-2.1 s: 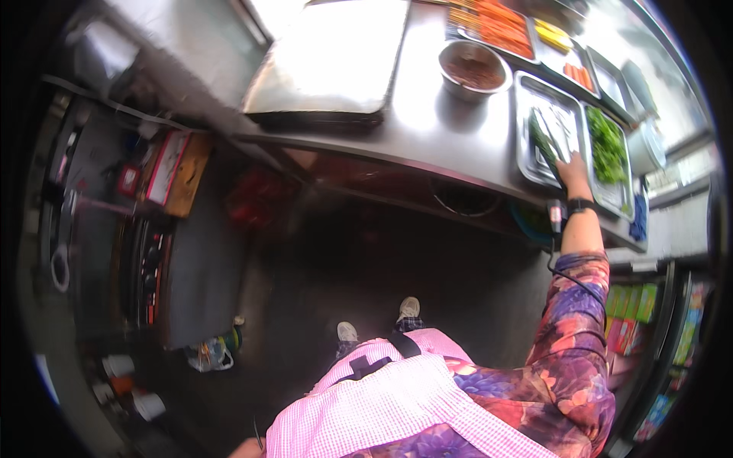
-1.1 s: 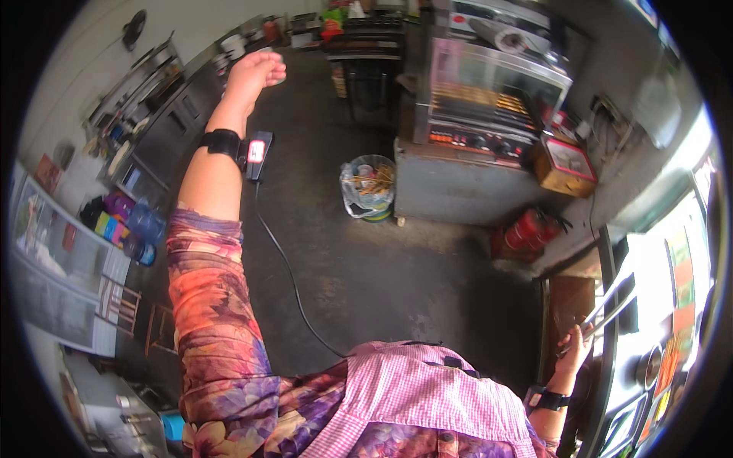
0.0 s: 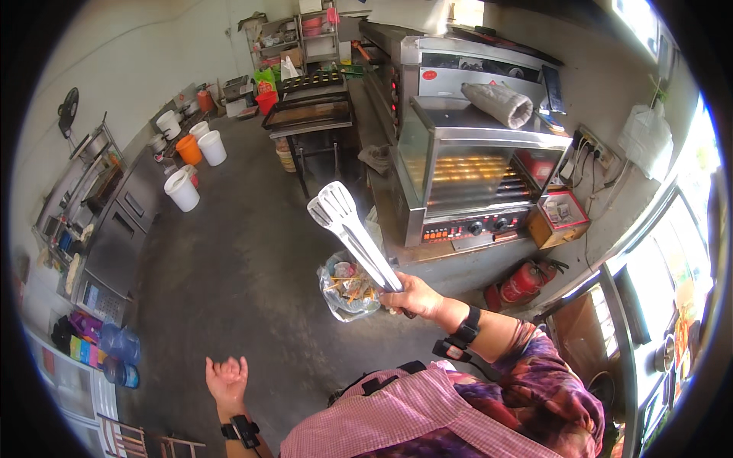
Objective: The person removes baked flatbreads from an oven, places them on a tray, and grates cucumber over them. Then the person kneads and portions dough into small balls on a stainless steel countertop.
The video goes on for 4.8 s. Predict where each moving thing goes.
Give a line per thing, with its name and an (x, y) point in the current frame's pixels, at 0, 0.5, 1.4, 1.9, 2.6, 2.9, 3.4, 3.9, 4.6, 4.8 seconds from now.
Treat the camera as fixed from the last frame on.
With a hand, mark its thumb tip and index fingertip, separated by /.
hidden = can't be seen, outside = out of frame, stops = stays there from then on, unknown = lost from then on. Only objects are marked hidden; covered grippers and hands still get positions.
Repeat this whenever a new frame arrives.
metal tongs: (357, 240) (289, 184) (373, 188) (366, 185) (319, 176) (313, 150) (323, 110) (335, 129) (355, 129) (356, 129)
grey oven mitt: (376, 157) (376, 157) (376, 157) (381, 157) (286, 81) (276, 79) (278, 67) (295, 70) (349, 63) (352, 54)
left hand: (212, 358)/(215, 352) (196, 246)/(203, 239) (336, 147)/(343, 153) (382, 164)/(381, 167) (295, 98)/(310, 96) (289, 92)/(302, 91) (295, 75)/(306, 76) (314, 76)/(324, 80) (364, 77)/(372, 70) (372, 54)/(378, 59)
right hand: (379, 301)/(380, 291) (309, 219)/(321, 209) (360, 209)/(375, 211) (331, 197)/(343, 205) (285, 189)/(294, 195) (283, 166)/(290, 169) (297, 125)/(306, 128) (318, 141)/(328, 142) (330, 143)/(337, 148) (329, 142)/(336, 147)

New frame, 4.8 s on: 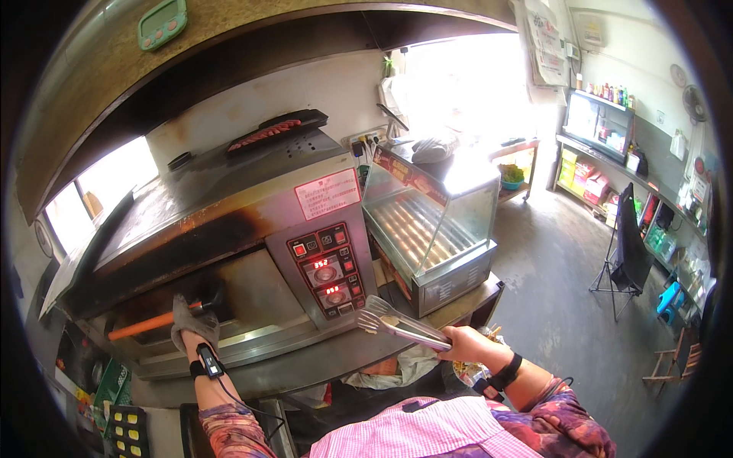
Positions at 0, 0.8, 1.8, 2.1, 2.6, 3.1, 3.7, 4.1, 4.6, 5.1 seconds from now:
metal tongs: (404, 326) (443, 274) (427, 325) (430, 327) (437, 320) (416, 322) (379, 307) (384, 313) (376, 325) (367, 366)
grey oven mitt: (194, 324) (190, 316) (189, 314) (188, 317) (225, 382) (265, 428) (150, 335) (158, 311) (160, 343) (182, 448)
oven door with orange handle: (200, 311) (201, 308) (199, 310) (199, 319) (196, 352) (217, 375) (232, 372) stops
baking tray with four flatbreads: hidden hidden hidden hidden (158, 304) (158, 304) (158, 304) (150, 308) (153, 323) (159, 374)
left hand: (180, 302)/(191, 299) (201, 301)/(188, 292) (192, 296)/(195, 297) (195, 295)/(193, 297) (248, 361)/(242, 342) (257, 413)/(263, 402) (172, 336)/(161, 327) (175, 312)/(170, 307) (182, 357)/(181, 353) (194, 432)/(195, 434)
right hand: (441, 356)/(446, 343) (456, 315)/(464, 297) (458, 360)/(460, 343) (462, 359)/(464, 343) (473, 348)/(471, 333) (457, 345)/(453, 332) (407, 348)/(405, 330) (405, 350)/(405, 337) (407, 361)/(405, 346) (413, 383)/(406, 369)

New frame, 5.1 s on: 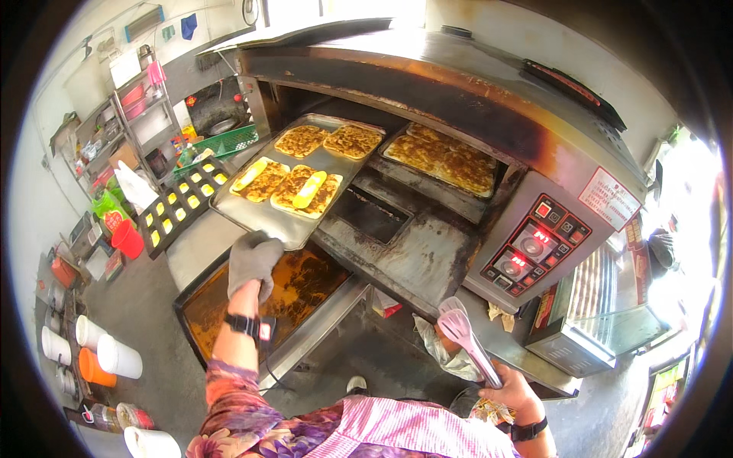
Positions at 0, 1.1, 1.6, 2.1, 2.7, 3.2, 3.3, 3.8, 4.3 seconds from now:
metal tongs: (471, 343) (385, 327) (506, 233) (512, 236) (529, 366) (536, 359) (532, 354) (537, 357) (509, 333)
grey oven mitt: (254, 261) (176, 430) (147, 374) (357, 196) (359, 303) (374, 232) (382, 207) (351, 175) (338, 102)
oven door with orange handle: (372, 229) (372, 229) (372, 229) (372, 229) (346, 220) (375, 187) (380, 176) (413, 183) (413, 183)
baking tray with four flatbreads: (300, 174) (257, 281) (287, 108) (388, 56) (388, 56) (388, 56) (388, 56) (388, 56) (394, 60)
left hand: (277, 248)/(276, 249) (175, 398)/(175, 389) (115, 321)/(137, 293) (398, 205)/(403, 187) (368, 289)/(380, 285) (378, 206)/(387, 210) (396, 181)/(400, 189) (361, 142)/(372, 138) (373, 67)/(368, 66)
right hand: (478, 394)/(486, 377) (408, 356)/(410, 358) (510, 266)/(515, 280) (523, 289)/(524, 300) (534, 403)/(525, 403) (540, 398)/(531, 398) (538, 394)/(529, 395) (539, 393)/(532, 395) (523, 378)/(519, 373)

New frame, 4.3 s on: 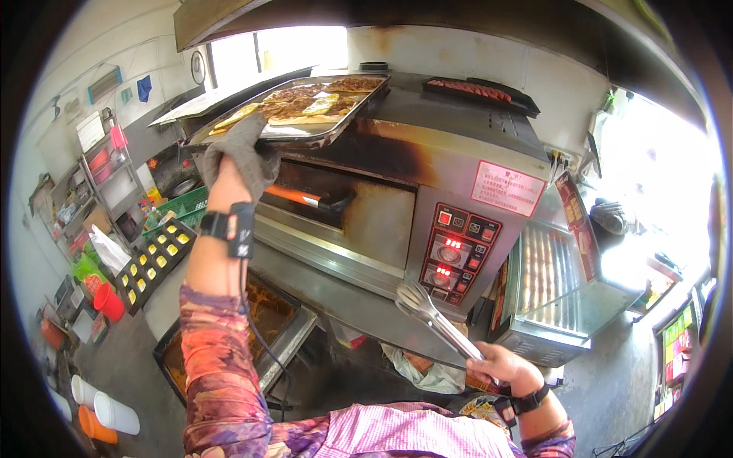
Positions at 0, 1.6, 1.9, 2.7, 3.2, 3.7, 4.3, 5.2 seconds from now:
grey oven mitt: (240, 155) (73, 293) (58, 242) (61, 292) (51, 353) (97, 433) outside hidden
baking tray with four flatbreads: (300, 108) (182, 365) (90, 290) (120, 335) (143, 373) (165, 400) (272, 234) (241, 265)
left hand: (258, 125)/(259, 123) (73, 284)/(84, 288) (49, 216)/(75, 231) (47, 279)/(72, 276) unknown

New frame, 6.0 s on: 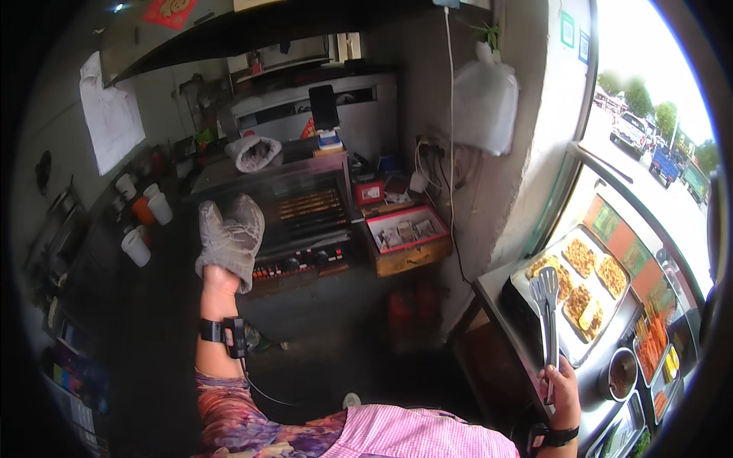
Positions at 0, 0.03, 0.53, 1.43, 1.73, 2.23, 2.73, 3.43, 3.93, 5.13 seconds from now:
metal tongs: (549, 326) (544, 317) (443, 150) (344, 67) (334, 70) (350, 62) (424, 184) (561, 307) (548, 313) (652, 387)
grey oven mitt: (230, 238) (223, 228) (204, 171) (198, 176) (198, 176) (198, 176) (198, 176) hidden hidden hidden
red sausage: hidden hidden hidden (322, 69) (319, 69) (326, 53) (407, 153) (552, 286) stops
oblong fried egg: (538, 255) (538, 255) (538, 255) (538, 255) (538, 255) (538, 255) (538, 255) (538, 255) (538, 255) (656, 355)
left hand: (209, 209)/(242, 199) (205, 200)/(234, 190) (196, 173)/(202, 170) (169, 282)/(173, 285) (188, 320)/(192, 320) (205, 295)/(211, 294) (249, 267)/(259, 268) (347, 289)/(354, 294) (397, 291)/(403, 295) (499, 320)/(502, 325)
right hand: (551, 367)/(548, 358) (547, 359)/(544, 349) (450, 193)/(460, 178) (372, 66)/(366, 61) (360, 65)/(354, 63) (364, 77)/(365, 67) (431, 221)/(441, 209) (556, 330)/(558, 333) (547, 336)/(550, 337) (639, 409)/(639, 408)

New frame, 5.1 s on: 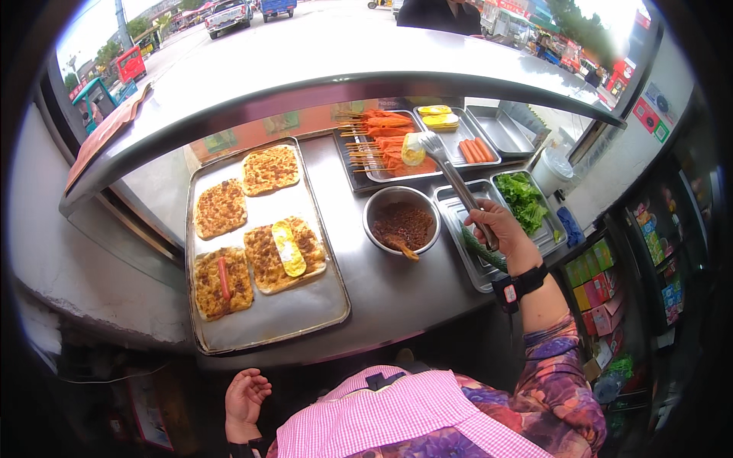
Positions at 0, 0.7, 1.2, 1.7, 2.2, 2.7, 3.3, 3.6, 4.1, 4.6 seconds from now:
metal tongs: (456, 181) (459, 157) (522, 216) (529, 217) (529, 217) (529, 217) (529, 217) (529, 217) (529, 217) hidden
oblong fried egg: (413, 149) (446, 138) stops
white plastic grater: hidden (486, 228) (486, 228) (486, 228) (481, 220) (316, 276) (267, 258) (264, 256) (264, 258) (221, 273)
green cucumber: (481, 250) (481, 250) (481, 250) (481, 250) (492, 265) (474, 241) (309, 262) (308, 281) (310, 265) (277, 289)
left hand: (245, 377)/(252, 372) (301, 381)/(307, 374) (364, 322)/(372, 319) (474, 237)/(467, 232) (474, 234)/(468, 231) (293, 304)/(302, 300) (274, 274)/(267, 273) (271, 272)/(265, 272) (271, 273)/(266, 273) (228, 289)/(226, 288)
right hand: (471, 211)/(468, 206) (461, 160)/(459, 167) (528, 245)/(534, 231) (523, 249)/(530, 228) (507, 284)/(501, 262) (486, 273)/(479, 247) (321, 280)/(309, 257) (315, 283)/(300, 259) (321, 280)/(309, 257) (293, 302)/(275, 279)

